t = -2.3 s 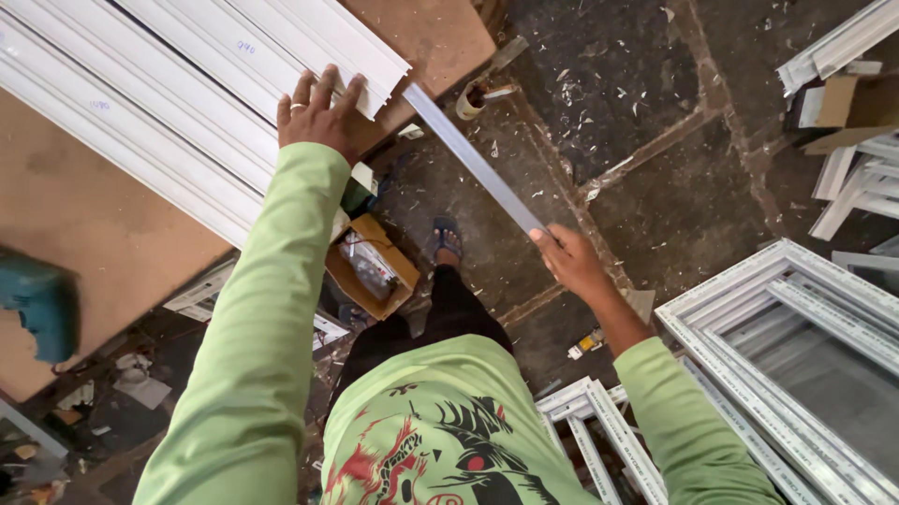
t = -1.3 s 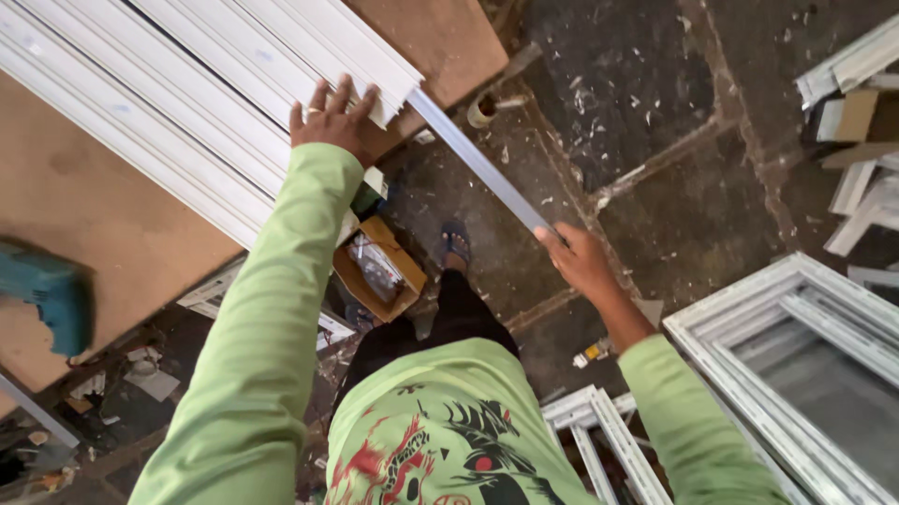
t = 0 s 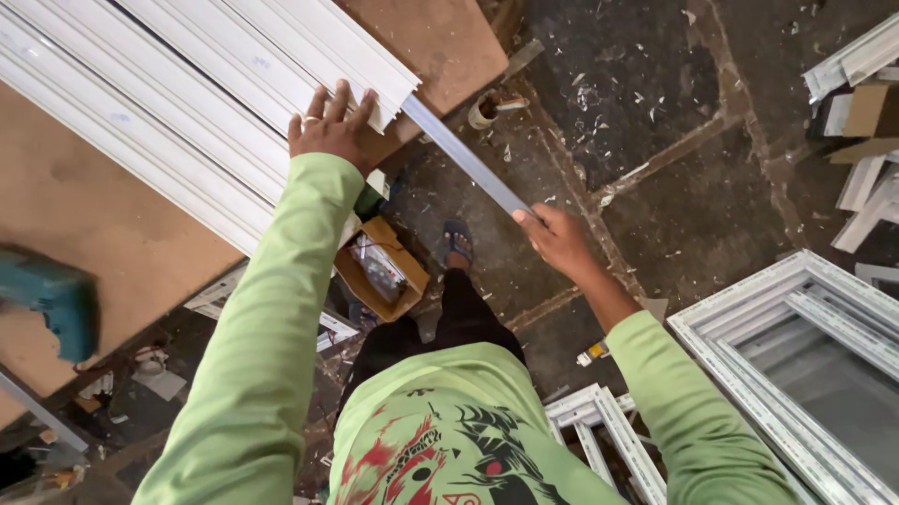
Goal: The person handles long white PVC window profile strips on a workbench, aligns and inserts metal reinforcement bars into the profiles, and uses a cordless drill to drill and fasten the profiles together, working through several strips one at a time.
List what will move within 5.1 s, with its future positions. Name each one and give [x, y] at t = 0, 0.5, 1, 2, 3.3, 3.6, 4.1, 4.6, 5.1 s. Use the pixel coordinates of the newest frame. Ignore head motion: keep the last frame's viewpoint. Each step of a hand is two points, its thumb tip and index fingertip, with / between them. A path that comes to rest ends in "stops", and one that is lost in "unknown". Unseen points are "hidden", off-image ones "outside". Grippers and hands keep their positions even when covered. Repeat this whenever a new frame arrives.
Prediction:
short grey metal reinforcement bar: [468, 160] [466, 152] [479, 155] [98, 178] [102, 167] stops
teal electric drill: [49, 292] [49, 292] [49, 292] [49, 292] outside [85, 351] [280, 321] [381, 293] [363, 319]
handful of small screws: hidden hidden hidden hidden outside outside [114, 315] [275, 310] [266, 313]
left hand: [366, 150]/[373, 93] [361, 147]/[375, 90] [347, 161]/[359, 101] outside outside outside [104, 305]/[99, 294] [260, 299]/[265, 284] [245, 293]/[258, 293]
right hand: [521, 216]/[535, 236] [514, 203]/[530, 224] [532, 217]/[539, 228] [177, 244]/[143, 205] [102, 317]/[110, 277] [187, 354]/[192, 296] [372, 334]/[364, 280] [464, 305]/[453, 241] [448, 325]/[438, 266]

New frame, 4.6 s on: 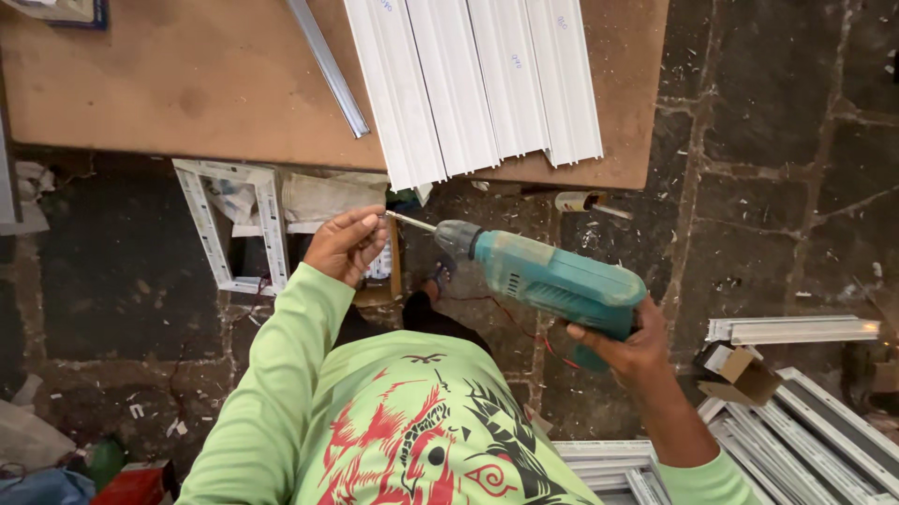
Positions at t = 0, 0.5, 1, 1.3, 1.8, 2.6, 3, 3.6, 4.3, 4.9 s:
teal electric drill: [556, 283] [543, 294] [510, 226] [464, 83] [444, 42] outside outside outside stops
handful of small screws: [368, 236] [365, 233] [374, 232] [335, 265] [299, 274] hidden hidden hidden hidden hidden
left hand: [366, 219]/[376, 210] [366, 206]/[371, 213] [380, 203]/[387, 217] [332, 245]/[343, 246] [288, 254]/[303, 256] [383, 0]/[349, 32] outside outside stops
right hand: [574, 331]/[595, 282] [563, 337]/[581, 291] [545, 268]/[581, 209] [509, 124]/[535, 48] [493, 78]/[506, 3] [469, 33]/outside unknown

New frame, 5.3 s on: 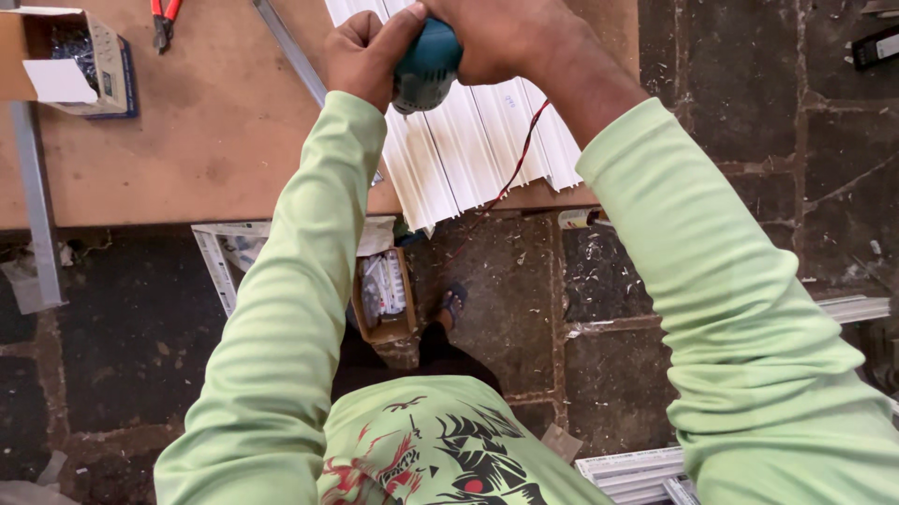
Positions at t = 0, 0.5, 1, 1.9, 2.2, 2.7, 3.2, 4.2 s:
teal electric drill: [426, 65] [426, 65] [428, 66] [509, 180] [509, 258] [519, 278] [526, 266] [514, 54]
handful of small screws: hidden hidden hidden [346, 253] [355, 244] [364, 243] [375, 245] [329, 314]
left hand: [411, 10]/[375, 55] [408, 12]/[372, 57] [416, 14]/[380, 63] [345, 227]/[345, 221] [347, 214]/[353, 214] [347, 211]/[357, 218] [366, 214]/[377, 221] [319, 284]/[332, 283]
right hand: [470, 64]/[437, 27] [469, 63]/[435, 27] [472, 68]/[438, 33] [532, 224]/[548, 168] [538, 296]/[555, 240] [545, 318]/[566, 262] [561, 303]/[573, 243] [542, 86]/[552, 33]

